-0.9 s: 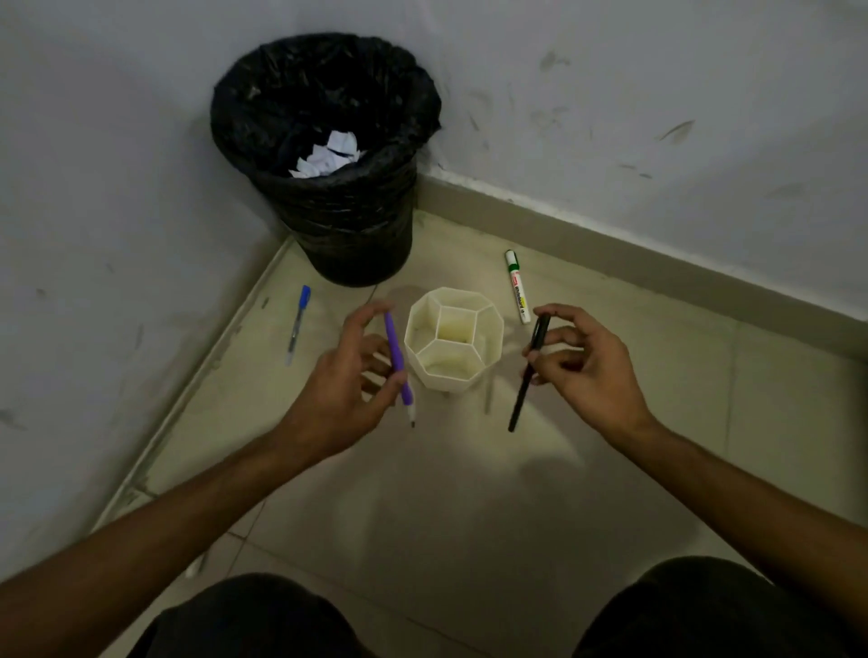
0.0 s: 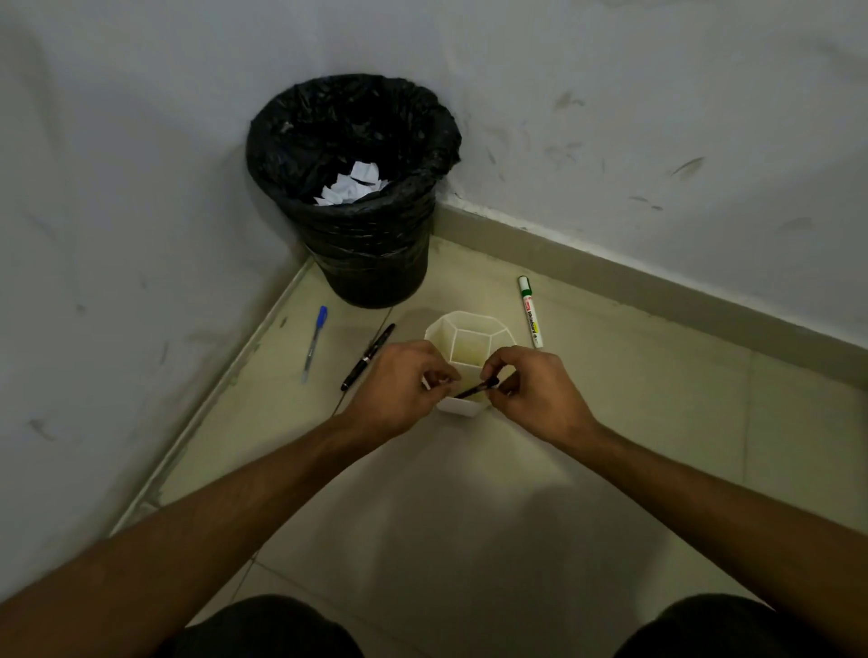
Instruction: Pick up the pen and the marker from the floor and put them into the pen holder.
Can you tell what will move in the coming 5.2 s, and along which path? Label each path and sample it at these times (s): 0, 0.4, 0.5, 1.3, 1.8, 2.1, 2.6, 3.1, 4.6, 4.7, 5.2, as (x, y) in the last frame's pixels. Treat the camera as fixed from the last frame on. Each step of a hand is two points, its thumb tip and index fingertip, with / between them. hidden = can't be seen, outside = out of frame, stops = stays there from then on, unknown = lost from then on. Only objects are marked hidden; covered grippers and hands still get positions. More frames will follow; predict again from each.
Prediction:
black pen with metal trim: (368, 357) (380, 343) (380, 342) (388, 325) hidden hidden hidden (431, 356) stops
white marker with green cap: (530, 312) (530, 312) (530, 312) (543, 303) (445, 328) (443, 343) (437, 356) (432, 369) stops
blue-capped ballpoint pen: (313, 342) (313, 342) (313, 342) (313, 342) (313, 342) (313, 342) (313, 342) (310, 330) (507, 305) (498, 311) (494, 322)
white marker with black cap: (212, 567) (212, 567) (212, 567) (212, 567) (212, 567) (212, 567) (212, 567) (196, 507) (469, 295) (470, 302) (472, 324)
left hand: (459, 389)/(459, 367) (381, 368)/(380, 337) (372, 380)/(373, 342) (383, 329)/(390, 309) (427, 324)/(435, 311) (438, 327)/(445, 316) (321, 367)/(326, 350) (229, 511)/(226, 496) (468, 293)/(468, 269) (468, 299)/(470, 280) (469, 330)/(474, 302)
right hand: (494, 396)/(483, 379) (546, 350)/(541, 347) (547, 348)/(547, 347) (543, 304)/(564, 260) (451, 322)/(438, 301) (443, 346)/(440, 325) (386, 361)/(377, 352) (298, 367)/(293, 345) (512, 290)/(517, 280) (503, 300)/(508, 291) (497, 326)/(491, 313)

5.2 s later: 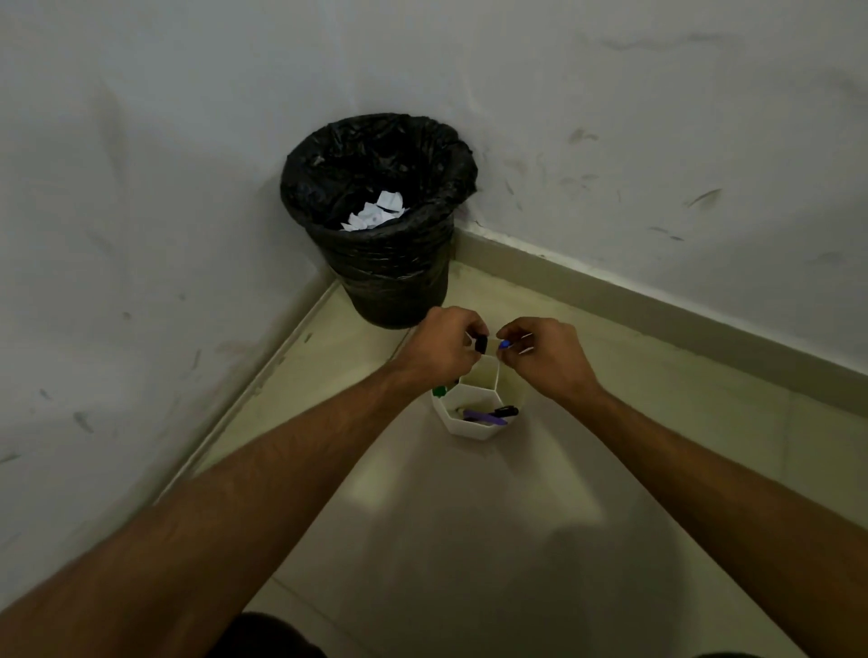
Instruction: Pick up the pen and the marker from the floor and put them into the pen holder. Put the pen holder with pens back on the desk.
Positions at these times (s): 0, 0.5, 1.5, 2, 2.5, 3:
blue-capped ballpoint pen: (503, 346) (467, 347) hidden hidden hidden hidden
left hand: (478, 353)/(484, 326) (408, 401)/(411, 363) unknown
right hand: (505, 350)/(501, 337) (495, 437)/(515, 334) unknown

